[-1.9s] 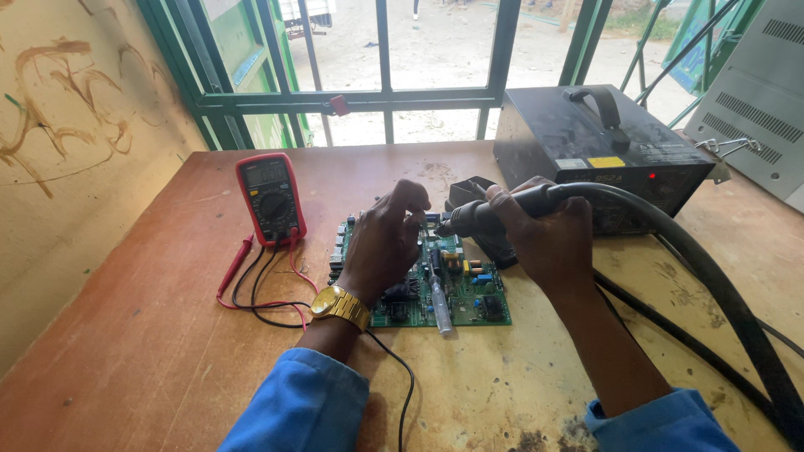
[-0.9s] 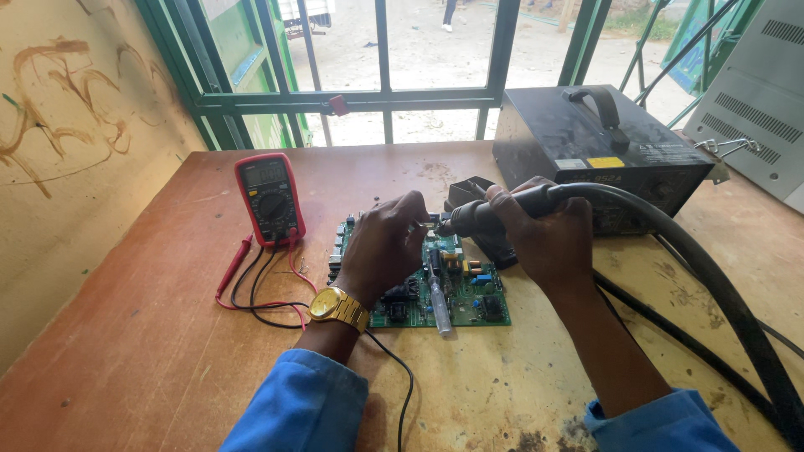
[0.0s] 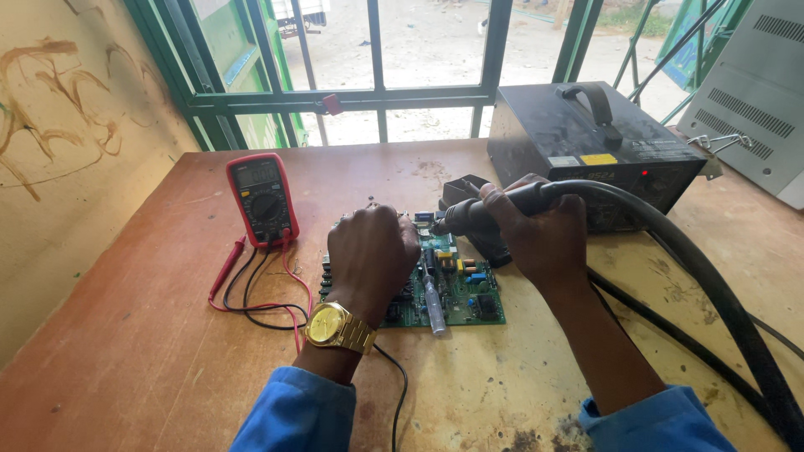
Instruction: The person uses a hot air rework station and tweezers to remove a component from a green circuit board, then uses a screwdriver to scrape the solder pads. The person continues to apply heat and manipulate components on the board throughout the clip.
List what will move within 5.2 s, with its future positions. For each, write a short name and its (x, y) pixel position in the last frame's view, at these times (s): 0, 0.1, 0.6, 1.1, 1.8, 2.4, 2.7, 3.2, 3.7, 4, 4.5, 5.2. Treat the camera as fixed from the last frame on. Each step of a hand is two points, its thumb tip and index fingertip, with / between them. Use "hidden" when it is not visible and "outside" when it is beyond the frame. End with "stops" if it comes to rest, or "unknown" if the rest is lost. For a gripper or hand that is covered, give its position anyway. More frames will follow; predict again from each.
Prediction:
left hand: (404, 228)/(391, 248) (399, 227)/(393, 250) (396, 233)/(387, 246) (408, 244)/(397, 253) (413, 255)/(398, 247) stops

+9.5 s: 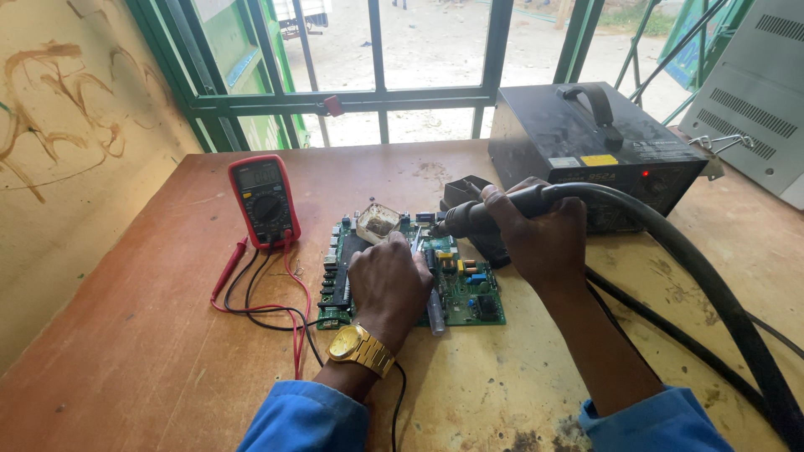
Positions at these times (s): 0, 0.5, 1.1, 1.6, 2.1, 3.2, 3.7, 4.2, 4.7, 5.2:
left hand: (419, 256)/(405, 262) (419, 255)/(405, 261) (420, 258)/(403, 262) (419, 256)/(400, 260) (401, 242)/(392, 248) (410, 244)/(403, 242) (415, 250)/(407, 247) stops

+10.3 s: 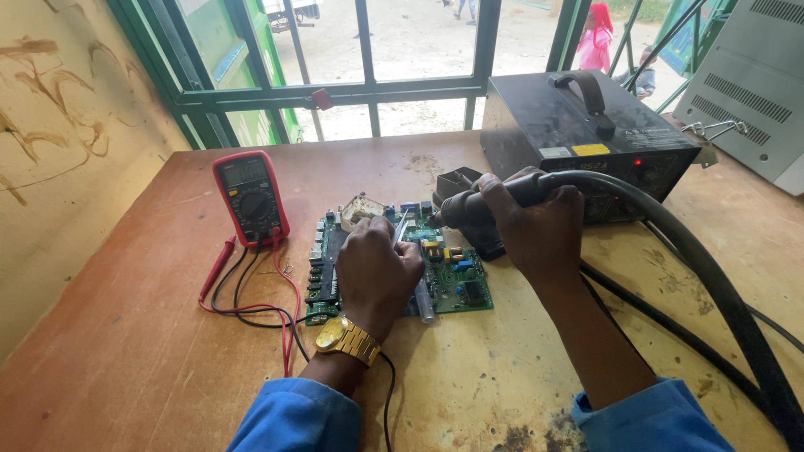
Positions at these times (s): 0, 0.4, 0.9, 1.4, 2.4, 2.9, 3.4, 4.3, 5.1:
silver metal tweezers: (398, 231) (386, 217) (401, 232) stops
left hand: (401, 247)/(395, 242) (380, 228)/(377, 230) (391, 247)/(392, 246) (398, 246)/(396, 254) stops
right hand: (492, 174)/(497, 198) (488, 176)/(494, 199) (491, 176)/(494, 201) (486, 176)/(494, 201) (483, 181)/(489, 203) (478, 183)/(485, 206) (482, 180)/(488, 205) (483, 183)/(488, 204) (473, 185)/(480, 209)

